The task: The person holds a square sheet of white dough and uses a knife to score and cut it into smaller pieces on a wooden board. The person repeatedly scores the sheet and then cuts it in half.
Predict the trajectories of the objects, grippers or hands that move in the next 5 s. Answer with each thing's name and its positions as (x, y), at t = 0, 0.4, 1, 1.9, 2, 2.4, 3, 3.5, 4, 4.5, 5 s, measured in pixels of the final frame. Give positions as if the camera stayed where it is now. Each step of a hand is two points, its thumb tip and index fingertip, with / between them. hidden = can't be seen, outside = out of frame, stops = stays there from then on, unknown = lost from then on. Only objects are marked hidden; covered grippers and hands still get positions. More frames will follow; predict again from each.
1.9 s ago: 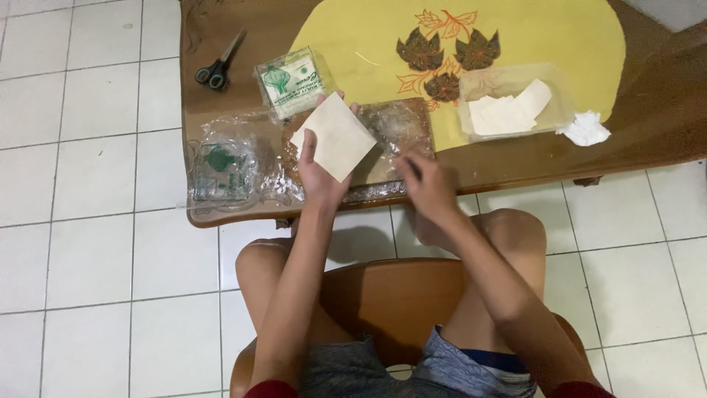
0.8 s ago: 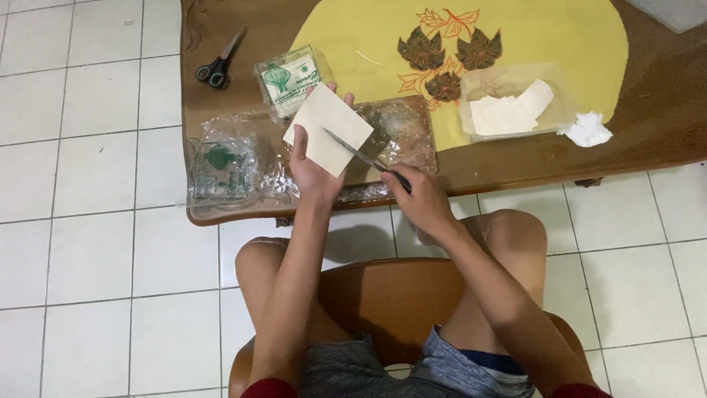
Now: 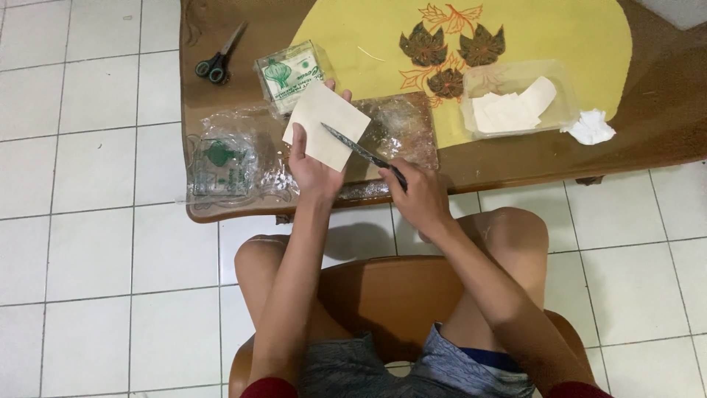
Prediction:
square sheet of white dough: (327, 125) (325, 125) (327, 126) (327, 122) (328, 123) (331, 121) (332, 119) (333, 121) (332, 122) (334, 123) (349, 127)
black-handled knife: (368, 156) (370, 156) (366, 160) (372, 153) (379, 148) (373, 153) (380, 145) (379, 146) (398, 137) (389, 140) (370, 156)
left hand: (295, 118)/(314, 85) (293, 119)/(313, 86) (294, 120)/(313, 87) (299, 118)/(319, 89) (300, 118)/(320, 89) (298, 112)/(324, 92) (299, 116)/(325, 97) (299, 114)/(327, 97) (300, 116)/(325, 99) (309, 110)/(341, 96) (318, 112)/(349, 103)
right hand: (386, 170)/(385, 175) (383, 172)/(384, 177) (381, 174)/(382, 177) (386, 169)/(382, 173) (388, 164)/(389, 165) (386, 169)/(385, 170) (392, 159)/(393, 159) (390, 162)/(392, 164) (405, 154)/(405, 153) (398, 159)/(399, 156) (384, 169)/(383, 161)

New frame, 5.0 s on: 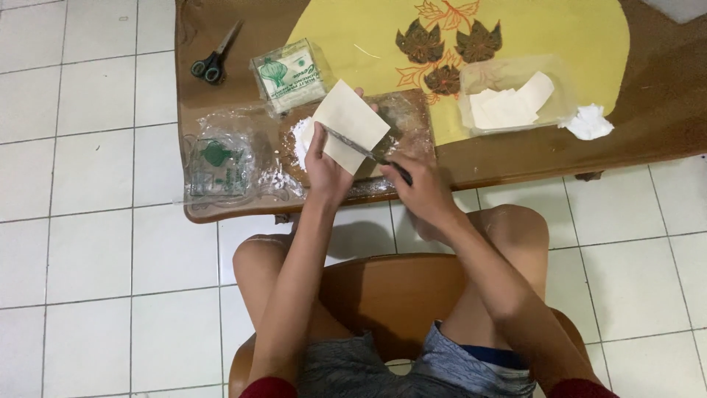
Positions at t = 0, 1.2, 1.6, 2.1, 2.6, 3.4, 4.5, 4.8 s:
square sheet of white dough: (349, 126) (344, 122) (340, 124) (353, 128) (395, 138) (421, 194) (352, 131) (346, 130)
black-handled knife: (370, 155) (364, 162) (366, 162) (411, 138) (454, 94) (417, 145) (381, 145) (380, 148)
left hand: (318, 112)/(349, 102) (307, 116)/(336, 98) (304, 112)/(333, 93) (317, 119)/(346, 109) (346, 118)/(372, 117) (422, 191)/(428, 193) (323, 115)/(358, 105) (319, 115)/(356, 104)
right hand: (385, 168)/(383, 161) (380, 175)/(377, 172) (382, 171)/(379, 169) (406, 143)/(403, 140) (425, 131)/(432, 136) (413, 163)/(417, 141) (392, 156)/(400, 166) (394, 161)/(396, 162)

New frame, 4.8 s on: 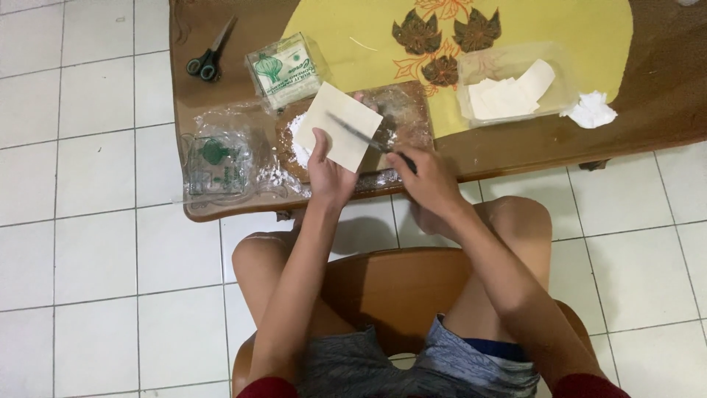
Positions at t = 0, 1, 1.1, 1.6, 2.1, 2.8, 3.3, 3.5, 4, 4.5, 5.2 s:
black-handled knife: (374, 144) (396, 128) (396, 127) (381, 136) (376, 141) (379, 130) (386, 128) (387, 130) (375, 144) (376, 144) (380, 139)
left hand: (311, 112)/(348, 100) (309, 121)/(345, 111) (310, 120)/(346, 110) (310, 119)/(346, 110) (321, 117)/(349, 109) (319, 122)/(347, 114) (313, 123)/(343, 115) (315, 111)/(350, 102) (309, 112)/(343, 104) stops
right hand: (389, 156)/(392, 157) (404, 138)/(402, 145) (403, 139)/(402, 145) (394, 152)/(393, 161) (387, 151)/(390, 154) (390, 144)/(394, 151) (394, 141)/(396, 148) (399, 142)/(394, 153) (391, 155)/(391, 156) (392, 154)/(389, 154) (398, 153)/(391, 157)

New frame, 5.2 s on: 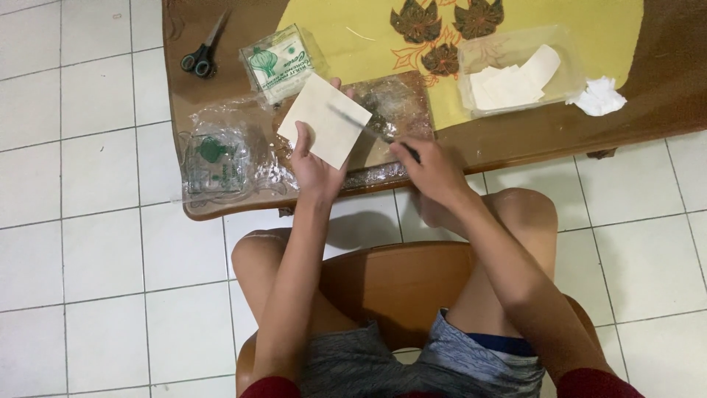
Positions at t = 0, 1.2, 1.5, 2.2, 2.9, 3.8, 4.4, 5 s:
square sheet of white dough: (325, 119) (343, 125) (342, 124) (341, 125) (342, 125) (313, 120) (252, 115) (261, 115)
black-handled knife: (378, 134) (388, 127) (382, 135) (390, 126) (392, 125) (429, 112) (405, 156) (391, 155)
left hand: (300, 108)/(335, 100) (313, 114)/(347, 110) (309, 115)/(342, 106) (309, 114)/(344, 104) (311, 115)/(344, 106) (277, 109)/(304, 93) (202, 126)/(212, 82) (217, 122)/(228, 80)
right hand: (396, 147)/(390, 151) (397, 137)/(389, 144) (392, 142)/(383, 147) (398, 138)/(390, 145) (403, 137)/(397, 141) (437, 120)/(434, 103) (396, 170)/(401, 123) (382, 168)/(397, 113)

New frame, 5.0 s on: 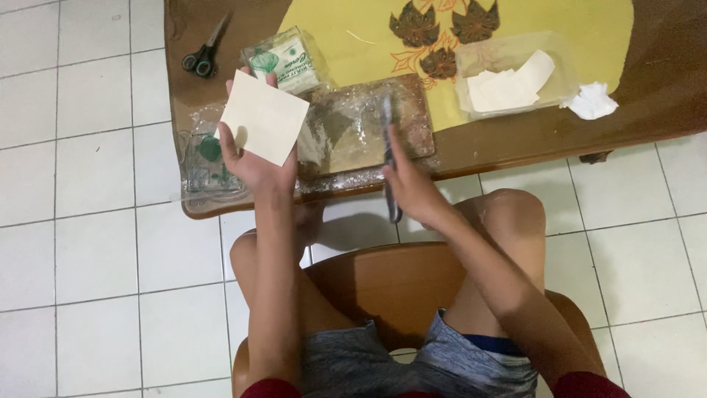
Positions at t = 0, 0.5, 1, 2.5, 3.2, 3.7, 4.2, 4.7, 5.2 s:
square sheet of white dough: (263, 117) (266, 116) (271, 120) (270, 119) (256, 124) (246, 122) (250, 122) (251, 122) (278, 118)
black-handled knife: (391, 158) (403, 177) (382, 178) (335, 186) (343, 173) (346, 171) (342, 173) (363, 147) (411, 132)
left hand: (220, 123)/(230, 83) (223, 121)/(233, 82) (229, 122)/(241, 84) (228, 123)/(245, 86) (218, 127)/(224, 86) (204, 130)/(211, 87) (208, 129)/(214, 87) (211, 128)/(216, 88) (228, 100)/(253, 76)
right hand: (382, 170)/(397, 117) (392, 190)/(407, 142) (368, 194)/(386, 144) (330, 204)/(336, 160) (337, 186)/(339, 150) (338, 184)/(339, 152) (333, 187)/(340, 151) (354, 160)/(362, 112) (413, 148)/(413, 114)

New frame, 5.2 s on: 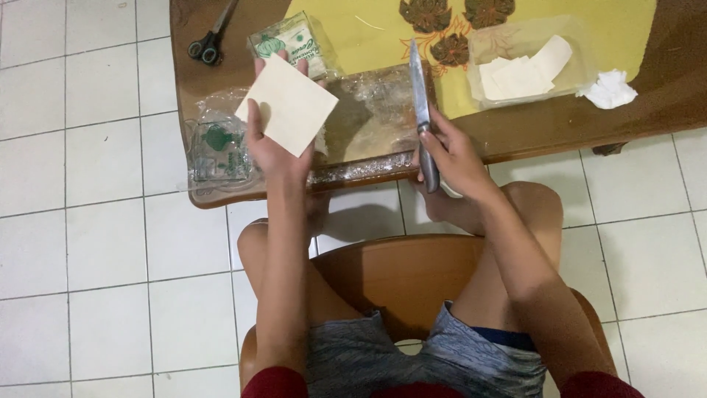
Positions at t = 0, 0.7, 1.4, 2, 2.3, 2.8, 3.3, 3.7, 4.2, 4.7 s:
square sheet of white dough: (287, 105) (349, 117) (341, 118) (376, 126) (384, 120) stops
black-handled knife: (423, 119) (372, 133) (370, 138) (427, 92) (451, 76) (435, 72) (425, 88) (418, 87) (405, 129) (398, 130)
left hand: (237, 86)/(262, 61) (316, 99)/(342, 72) (308, 101)/(335, 73) (362, 99)/(365, 105) (355, 104)/(355, 98) (376, 138)/(366, 90) (373, 150)/(377, 107) (373, 143)/(376, 108) (387, 130)/(378, 104) (386, 132)/(379, 104)
right hand: (425, 137)/(426, 102) (388, 157)/(392, 110) (383, 161)/(388, 114) (405, 134)/(419, 114) (411, 124)/(432, 100) (412, 123)/(427, 99) (412, 131)/(428, 108) (410, 129)/(426, 108) (405, 143)/(410, 116) (401, 152)/(393, 127)

